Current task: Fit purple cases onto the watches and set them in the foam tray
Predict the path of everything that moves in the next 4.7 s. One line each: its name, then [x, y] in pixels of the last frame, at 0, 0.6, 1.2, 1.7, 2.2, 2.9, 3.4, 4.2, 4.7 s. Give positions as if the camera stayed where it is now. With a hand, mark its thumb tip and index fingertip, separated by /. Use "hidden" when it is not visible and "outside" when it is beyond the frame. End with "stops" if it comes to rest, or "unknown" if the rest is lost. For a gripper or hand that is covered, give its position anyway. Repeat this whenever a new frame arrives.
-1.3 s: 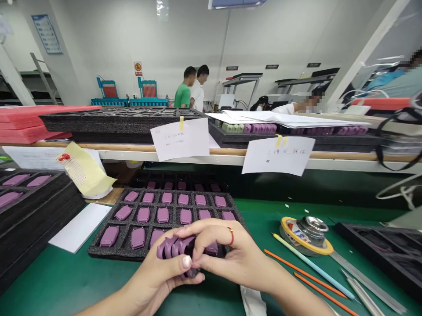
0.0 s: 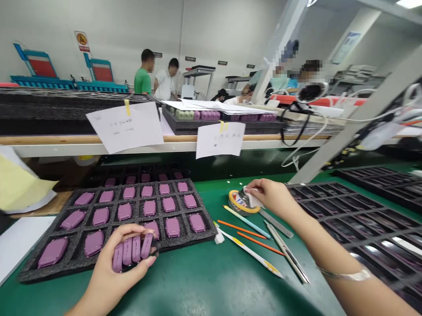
stack of purple watches: [133, 251] [134, 261] [133, 260] [131, 261] [128, 272] [140, 269] [151, 262] [133, 257] [131, 267]
white cleaning cloth: [253, 199] [165, 251] [151, 252] [149, 251] [181, 234] [180, 268] stops
left hand: [155, 250]/[144, 232] [156, 264]/[146, 240] [156, 266]/[150, 244] [155, 266]/[148, 242] [152, 281]/[146, 247] [163, 269]/[154, 243] [166, 275]/[134, 216] [137, 239]/[153, 237] [125, 254]/[148, 237]
right hand: [249, 189]/[250, 191] [173, 245]/[174, 252] [152, 243]/[151, 250] [152, 241]/[152, 249] [184, 218]/[184, 227] [137, 281]/[133, 223] [133, 294]/[147, 199] [150, 259]/[150, 252] [175, 213]/[172, 213]

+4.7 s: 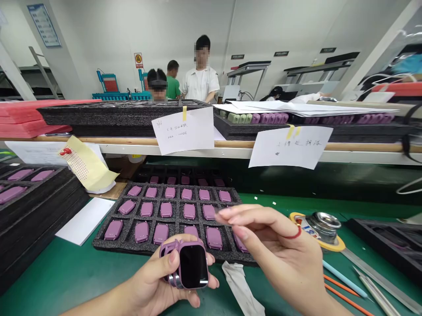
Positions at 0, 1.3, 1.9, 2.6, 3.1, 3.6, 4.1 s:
stack of purple watches: [183, 265] [173, 258] [171, 253] [179, 259] [184, 267] [180, 266] [170, 262]
purple smartwatch: hidden [197, 259] [202, 222] [198, 221] stops
left hand: [178, 251]/[199, 240] [185, 242]/[190, 236] [176, 225]/[185, 228] [181, 228]/[192, 250] [181, 232]/[203, 247] [179, 234]/[199, 249] [181, 233]/[193, 252]
right hand: [233, 224]/[232, 223] [196, 285]/[190, 238] [202, 226]/[199, 210] [194, 260]/[195, 261] [230, 234]/[227, 232] [200, 301]/[185, 289] [190, 285]/[189, 240]

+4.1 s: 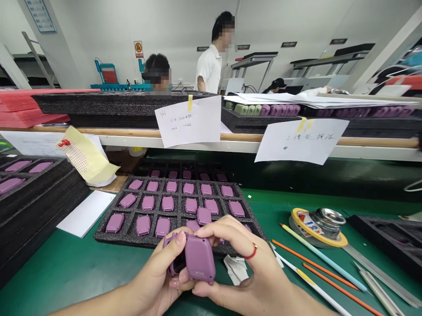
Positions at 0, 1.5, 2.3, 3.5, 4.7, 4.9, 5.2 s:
stack of purple watches: [174, 256] [187, 250] [191, 259] [175, 262] [190, 250] [195, 255] [194, 256]
purple smartwatch: [200, 259] [206, 212] [206, 212] [206, 212] hidden hidden hidden
purple smartwatch: hidden hidden hidden [193, 255] [207, 208] stops
left hand: [185, 228]/[197, 247] [184, 223]/[199, 243] [182, 225]/[209, 240] [182, 228]/[200, 243] [190, 226]/[201, 238] [189, 225]/[204, 248] [189, 225]/[214, 241]
right hand: [194, 280]/[194, 235] [194, 262]/[201, 261] [221, 232]/[218, 235] [191, 276]/[187, 230] [193, 264]/[197, 261] [207, 234]/[211, 243] [231, 215]/[235, 215]

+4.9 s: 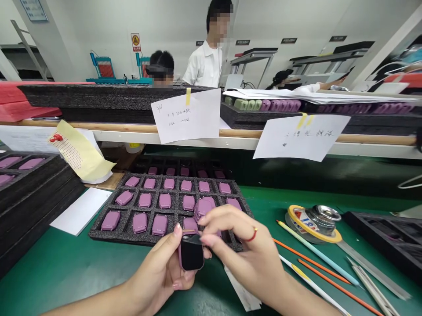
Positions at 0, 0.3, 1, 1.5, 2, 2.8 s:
stack of purple watches: [191, 254] [191, 255] [190, 256] [189, 256] [188, 254] [201, 232]
left hand: [186, 223]/[201, 246] [186, 224]/[211, 239] [184, 225]/[204, 244] [183, 223]/[205, 239] [180, 226]/[199, 238] [186, 224]/[194, 246]
right hand: [204, 233]/[208, 242] [229, 213]/[233, 213] [211, 266]/[194, 237] [223, 240]/[217, 232] [193, 288]/[179, 276] [199, 241]/[198, 212]

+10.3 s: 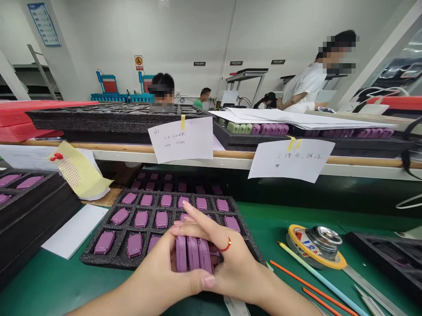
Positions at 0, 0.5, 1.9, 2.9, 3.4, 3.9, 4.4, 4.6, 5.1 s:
stack of purple watches: [193, 255] [193, 261] [197, 253] [195, 255] [195, 257] [196, 259] [187, 263] [188, 261] [192, 275]
left hand: [217, 274]/[203, 233] [222, 304]/[207, 234] [214, 300]/[197, 210] [204, 277]/[207, 233] [217, 302]/[202, 229] [204, 258]/[207, 228] [214, 287]/[205, 242] [207, 282]/[209, 239] [205, 276]/[216, 251]
right hand: [180, 276]/[182, 203] [178, 284]/[184, 205] [177, 286]/[196, 191] [182, 283]/[194, 193] [177, 280]/[193, 194] [180, 272]/[193, 197] [179, 283]/[187, 220] [210, 297]/[205, 196] [224, 235]/[191, 194]

